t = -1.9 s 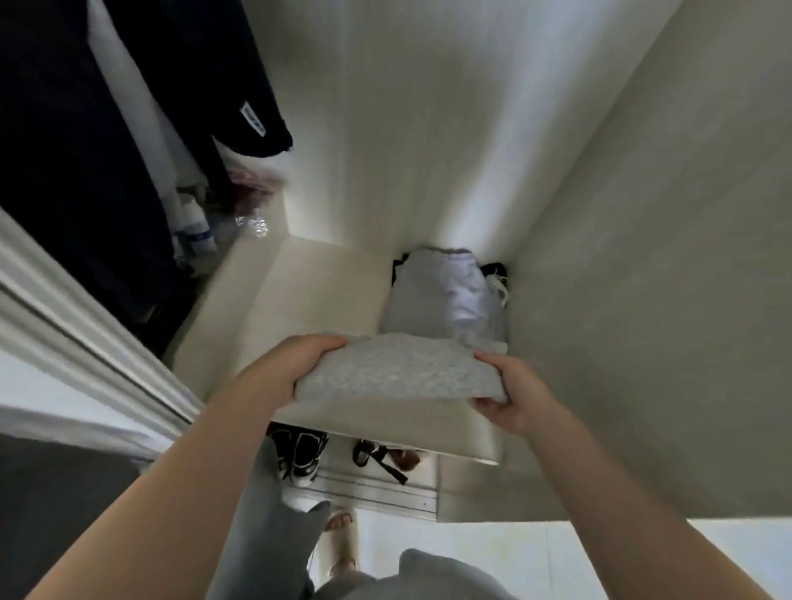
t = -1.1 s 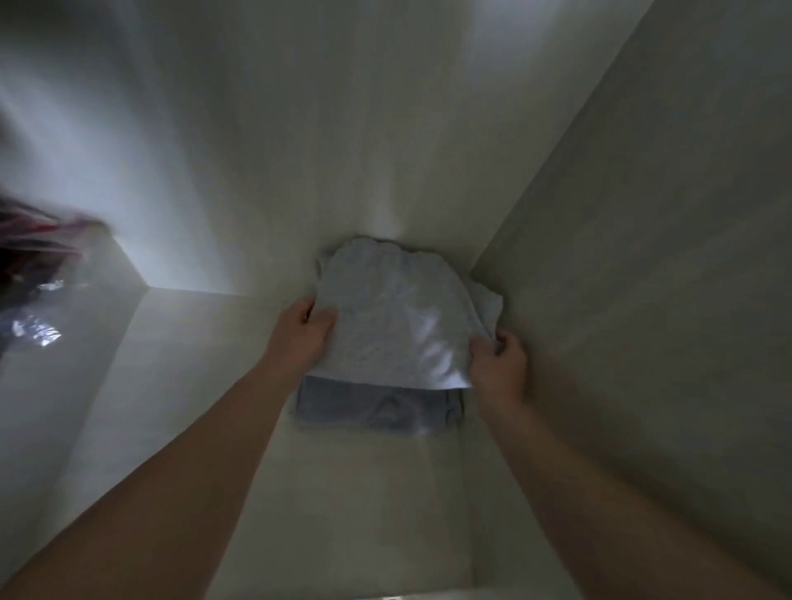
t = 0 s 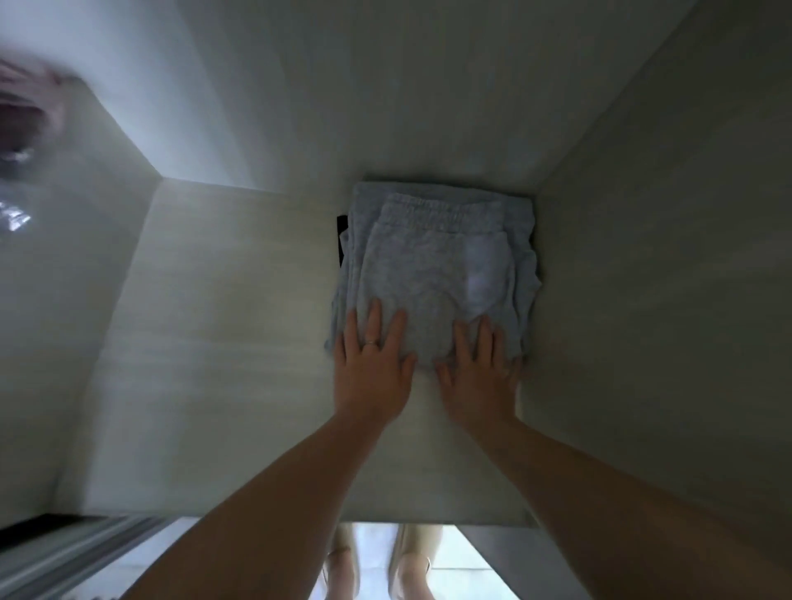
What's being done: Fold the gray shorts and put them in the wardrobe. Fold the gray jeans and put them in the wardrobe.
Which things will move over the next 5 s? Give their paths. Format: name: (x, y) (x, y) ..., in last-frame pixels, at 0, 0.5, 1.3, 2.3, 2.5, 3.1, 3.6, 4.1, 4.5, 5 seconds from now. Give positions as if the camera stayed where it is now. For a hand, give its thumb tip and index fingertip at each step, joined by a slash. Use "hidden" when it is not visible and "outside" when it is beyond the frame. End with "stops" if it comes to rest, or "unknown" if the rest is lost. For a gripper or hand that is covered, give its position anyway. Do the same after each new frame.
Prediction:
left hand: (412, 354)/(399, 308) (383, 524)/(354, 469) unknown
right hand: (439, 359)/(462, 320) (422, 517)/(430, 463) outside unknown

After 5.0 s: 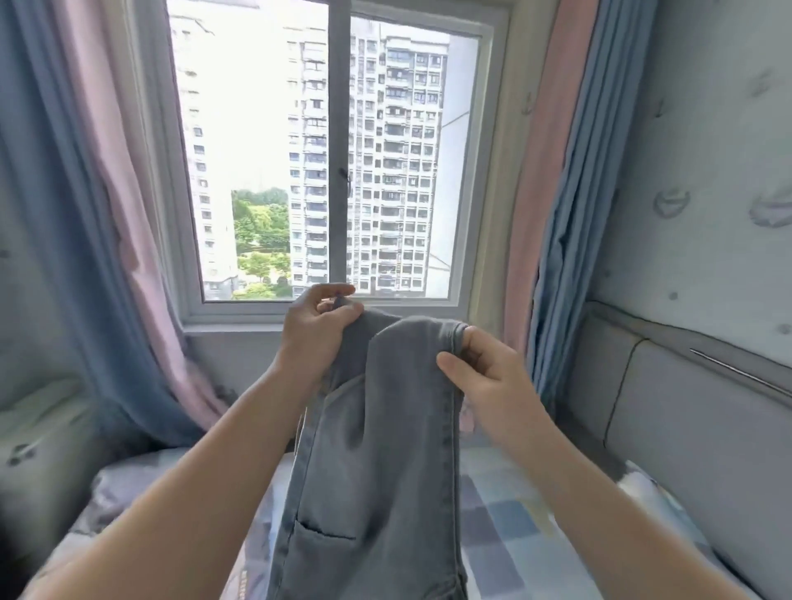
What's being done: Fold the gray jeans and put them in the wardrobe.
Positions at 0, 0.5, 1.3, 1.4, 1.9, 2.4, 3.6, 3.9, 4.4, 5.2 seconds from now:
gray jeans: (377, 470) outside outside outside outside outside outside outside outside outside
left hand: (361, 304)/(357, 290) outside outside outside outside outside outside outside outside outside
right hand: (441, 356)/(431, 355) outside outside outside outside outside outside outside outside outside

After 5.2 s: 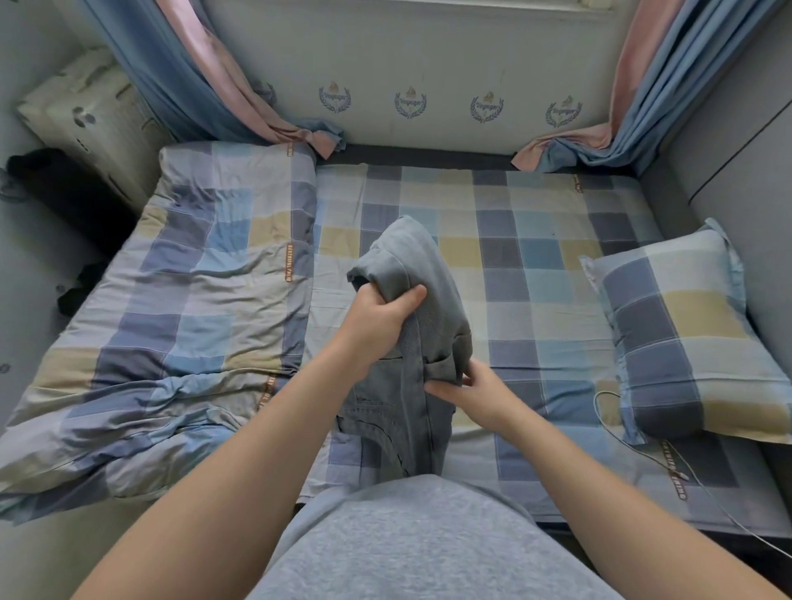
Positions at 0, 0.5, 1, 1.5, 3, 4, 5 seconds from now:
gray jeans: (411, 353) (432, 364) (412, 354) (393, 396) (405, 400) (408, 407) (408, 415)
left hand: (424, 287)/(423, 283) (430, 327)/(379, 284) (385, 305)/(389, 307) (391, 271)/(400, 292) (383, 328)/(400, 318) (271, 369)/(285, 360) (272, 393)/(282, 389)
right hand: (425, 382)/(426, 360) (458, 282)/(448, 285) (450, 292)/(446, 283) (420, 344)/(416, 354) (417, 354)/(425, 303) (548, 353)/(535, 347) (547, 399)/(541, 392)

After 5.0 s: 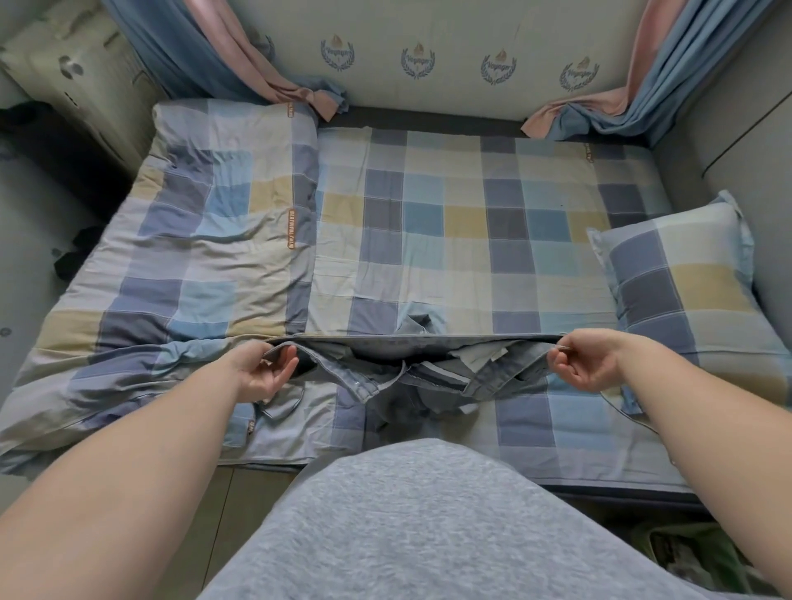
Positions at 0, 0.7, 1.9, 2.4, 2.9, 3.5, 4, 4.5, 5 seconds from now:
gray jeans: (418, 377) (405, 368) outside hidden hidden hidden hidden hidden hidden
left hand: (281, 355)/(291, 351) (289, 324)/(295, 320) unknown
right hand: (557, 363)/(552, 357) (522, 326)/(523, 335) unknown

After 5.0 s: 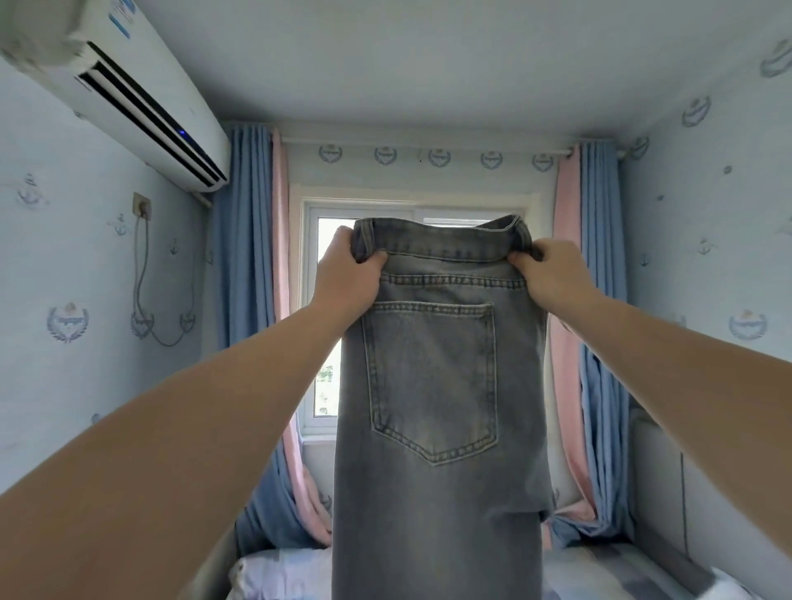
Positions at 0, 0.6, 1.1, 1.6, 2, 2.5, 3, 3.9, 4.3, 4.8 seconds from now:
gray jeans: (442, 427) (402, 527) outside outside outside outside outside outside outside outside
left hand: (380, 246)/(371, 240) (337, 331)/(323, 323) (320, 513)/(314, 506) outside outside outside outside outside outside outside
right hand: (512, 251)/(522, 272) (463, 325)/(472, 339) (402, 488)/(408, 498) (365, 584)/(368, 594) outside outside outside outside outside outside

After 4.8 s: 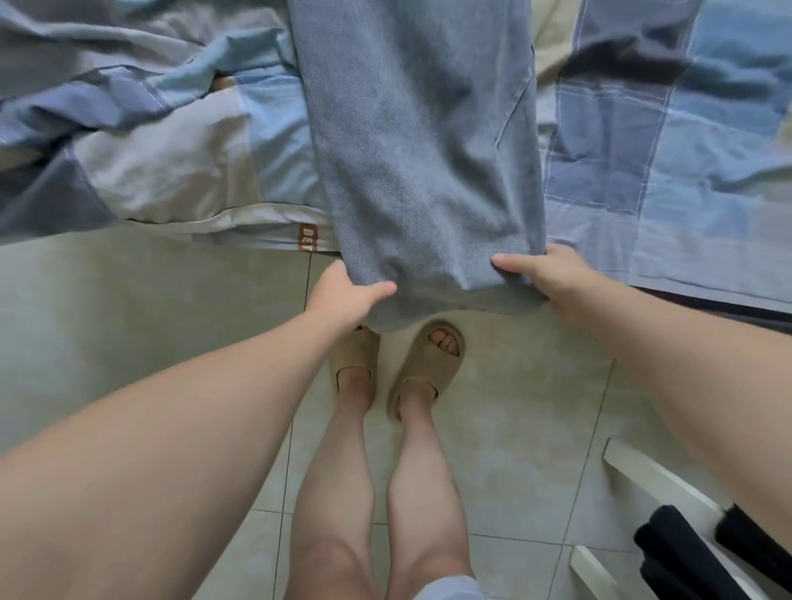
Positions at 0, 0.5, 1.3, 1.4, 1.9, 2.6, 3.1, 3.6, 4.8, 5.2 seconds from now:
gray jeans: (423, 130) (426, 142) (316, 54) (325, 125) (342, 332) (340, 112) (373, 21) (397, 75) (377, 59) (381, 55)
left hand: (392, 286)/(366, 270) (356, 359)/(348, 345) outside outside outside unknown
right hand: (490, 264)/(495, 255) (511, 337)/(526, 343) outside outside outside unknown

